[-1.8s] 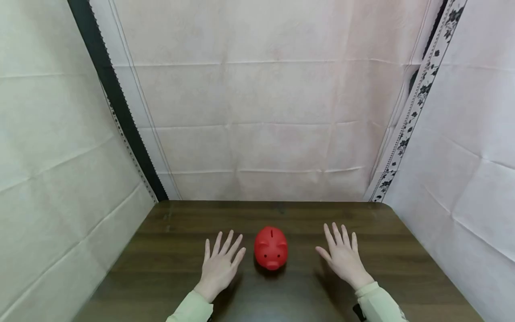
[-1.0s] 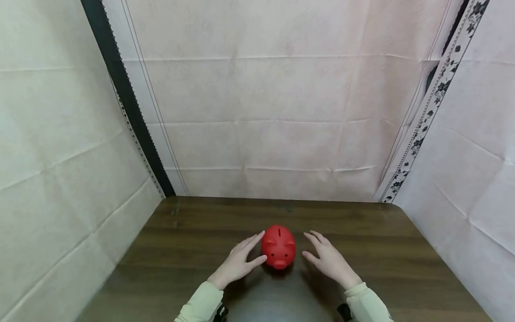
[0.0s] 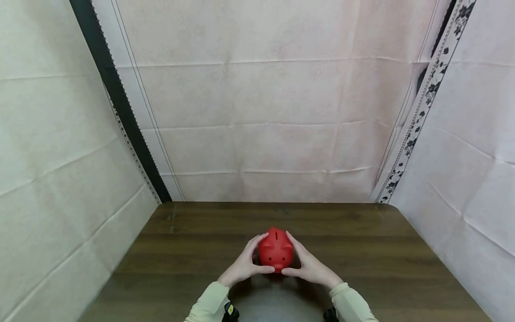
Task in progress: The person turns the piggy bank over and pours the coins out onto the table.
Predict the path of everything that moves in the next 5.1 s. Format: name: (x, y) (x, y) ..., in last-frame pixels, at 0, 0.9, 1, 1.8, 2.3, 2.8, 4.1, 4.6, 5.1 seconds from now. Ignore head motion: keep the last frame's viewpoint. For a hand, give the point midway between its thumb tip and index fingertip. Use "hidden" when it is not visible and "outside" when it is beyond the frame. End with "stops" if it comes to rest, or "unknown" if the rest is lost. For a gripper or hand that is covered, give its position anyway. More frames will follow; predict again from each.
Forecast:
red piggy bank: (276, 250) (276, 249) (276, 247) (278, 237) (278, 236) (276, 237) (283, 240) (282, 251) (283, 255)
left hand: (270, 250) (272, 250) (272, 248) (274, 240) (269, 236) (264, 236) (270, 239) (274, 246) (278, 251)
right hand: (282, 250) (280, 251) (280, 249) (283, 242) (284, 238) (285, 237) (292, 238) (288, 248) (287, 251)

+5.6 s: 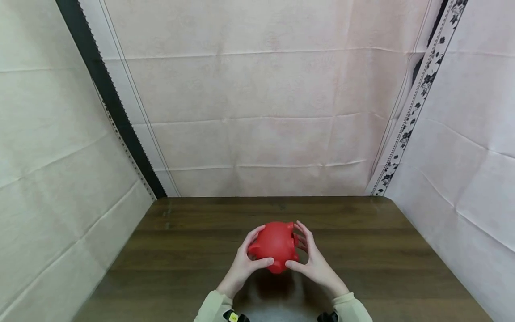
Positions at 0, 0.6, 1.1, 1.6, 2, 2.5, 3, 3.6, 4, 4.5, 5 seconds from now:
red piggy bank: (274, 246) (278, 242) (286, 240) (286, 241) (280, 246) (282, 245) (284, 247) (282, 250) (277, 248) (274, 249) (273, 251)
black round piggy bank plug: hidden (295, 235) (295, 231) (291, 230) (280, 235) (282, 233) (284, 236) (283, 238) (278, 236) (274, 237) (273, 239)
right hand: (289, 241) (291, 240) (299, 235) (299, 234) (286, 239) (288, 241) (290, 243) (288, 248) (289, 240) (273, 237) (272, 240)

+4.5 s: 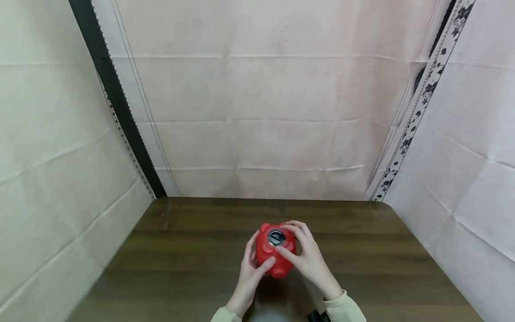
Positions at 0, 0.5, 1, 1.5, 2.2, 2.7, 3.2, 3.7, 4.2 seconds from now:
red piggy bank: (276, 250) (275, 253) (277, 257) (279, 260) (283, 265) (287, 267) (290, 270) stops
black round piggy bank plug: (276, 238) (275, 240) (277, 244) (280, 248) (284, 254) (290, 256) (293, 259) stops
left hand: (264, 243) (265, 245) (267, 247) (269, 251) (272, 253) (276, 255) stops
right hand: (276, 239) (274, 242) (275, 245) (277, 249) (281, 255) (285, 258) stops

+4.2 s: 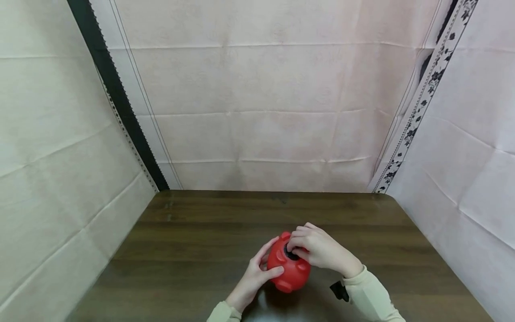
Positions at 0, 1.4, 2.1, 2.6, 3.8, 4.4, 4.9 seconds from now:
red piggy bank: (289, 263) (288, 262) (285, 259) (283, 256) (282, 253) stops
black round piggy bank plug: (292, 252) (290, 252) (298, 244) (301, 242) (306, 240) (316, 240) (325, 240)
left hand: (278, 250) (276, 249) (274, 248) (271, 244) (269, 241) stops
right hand: (288, 252) (288, 251) (295, 244) (297, 242) (302, 240) (314, 239) (322, 239)

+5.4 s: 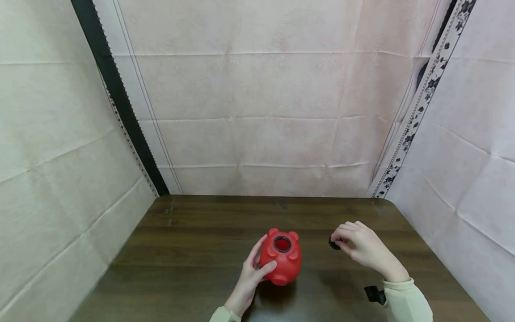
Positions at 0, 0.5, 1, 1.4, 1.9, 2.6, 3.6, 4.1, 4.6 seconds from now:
red piggy bank: (281, 258) (279, 257) (279, 256) (277, 255) (273, 254) stops
black round piggy bank plug: (335, 243) (343, 244) (346, 245) (345, 248) (342, 248) (339, 252) (337, 262) (336, 266) (337, 271)
right hand: (332, 243) (341, 243) (344, 244) (343, 247) (341, 246) (336, 250) (335, 262) (334, 266) (335, 269)

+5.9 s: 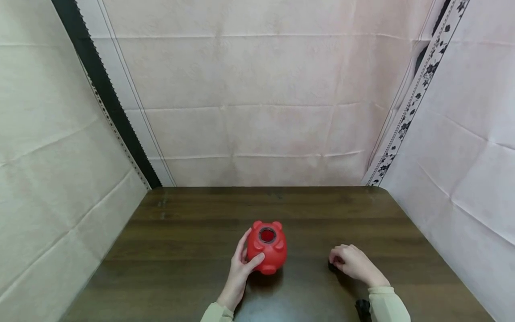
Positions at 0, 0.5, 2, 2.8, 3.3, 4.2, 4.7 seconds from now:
right hand: (331, 263) (332, 263) (307, 242) (288, 240) (280, 240) (270, 242) (266, 242)

